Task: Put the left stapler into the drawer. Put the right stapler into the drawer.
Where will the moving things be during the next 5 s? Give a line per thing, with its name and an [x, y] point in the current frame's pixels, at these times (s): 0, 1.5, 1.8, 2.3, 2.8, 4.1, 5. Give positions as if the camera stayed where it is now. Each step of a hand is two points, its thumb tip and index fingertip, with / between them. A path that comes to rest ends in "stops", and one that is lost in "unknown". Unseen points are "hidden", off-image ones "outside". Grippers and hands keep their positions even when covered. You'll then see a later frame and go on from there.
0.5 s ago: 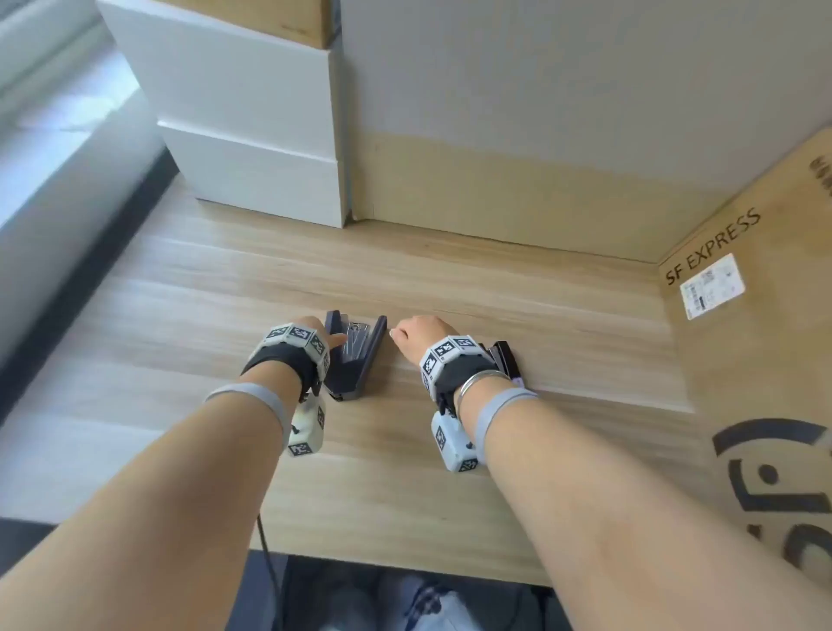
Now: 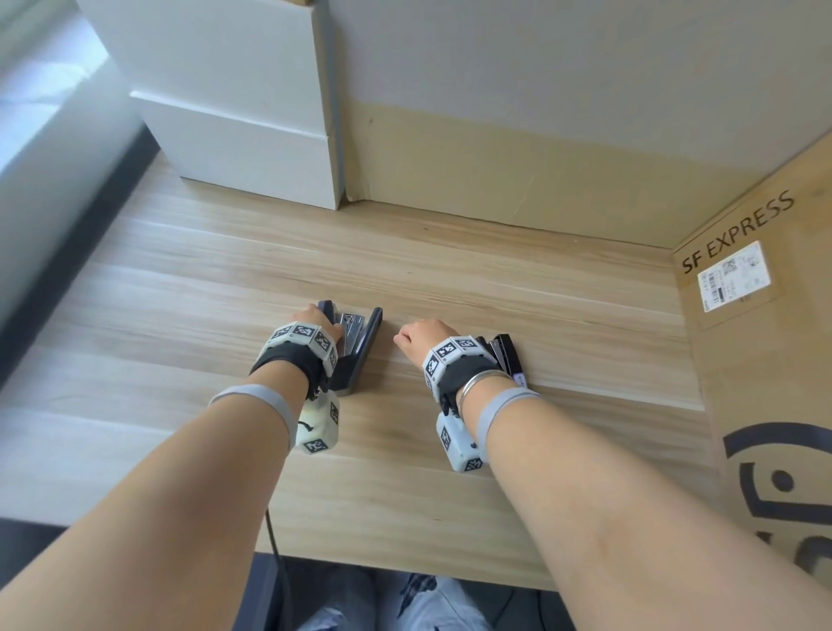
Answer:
large dark gray stapler: [351, 346] [119, 496] [33, 605] [88, 620] [117, 596] hidden hidden
left hand: [340, 329]/[317, 328] [133, 478]/[101, 484] [44, 595]/[11, 604] outside [126, 606]/[106, 607] [132, 584]/[141, 567] [306, 381]/[317, 378]
right hand: [402, 331]/[414, 352] [284, 424]/[283, 404] [249, 446]/[244, 411] [225, 446]/[228, 401] [223, 447]/[228, 402] [256, 463]/[260, 422] [492, 383]/[514, 332]

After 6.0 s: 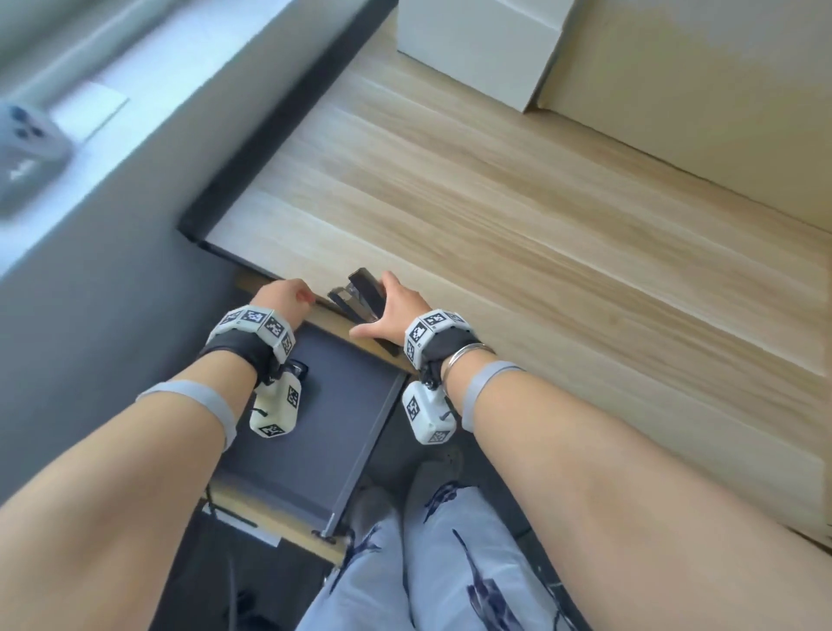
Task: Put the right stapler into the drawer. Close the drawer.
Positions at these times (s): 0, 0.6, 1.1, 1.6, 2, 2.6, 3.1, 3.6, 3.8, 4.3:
small black stapler: [367, 306] [326, 400] [330, 409] [332, 407] [326, 413] [326, 413] [326, 413] hidden hidden hidden
gray drawer with wooden front: [312, 429] [312, 429] [312, 429] [312, 429] [312, 429] [312, 429] [313, 403] [329, 369] [331, 356] [332, 341]
left hand: [296, 297]/[311, 296] [231, 400]/[249, 399] [236, 410]/[251, 410] [233, 415]/[248, 415] [216, 443]/[223, 438] [222, 516]/[223, 498] [243, 462]/[233, 461] [302, 363]/[291, 377] [319, 343]/[309, 355] [341, 328]/[313, 339]
right hand: [347, 331]/[378, 293] [327, 403]/[338, 384] [316, 412]/[350, 404] [322, 406]/[351, 401] [331, 365]/[336, 367] [374, 286]/[365, 268] [389, 286]/[386, 255] stops

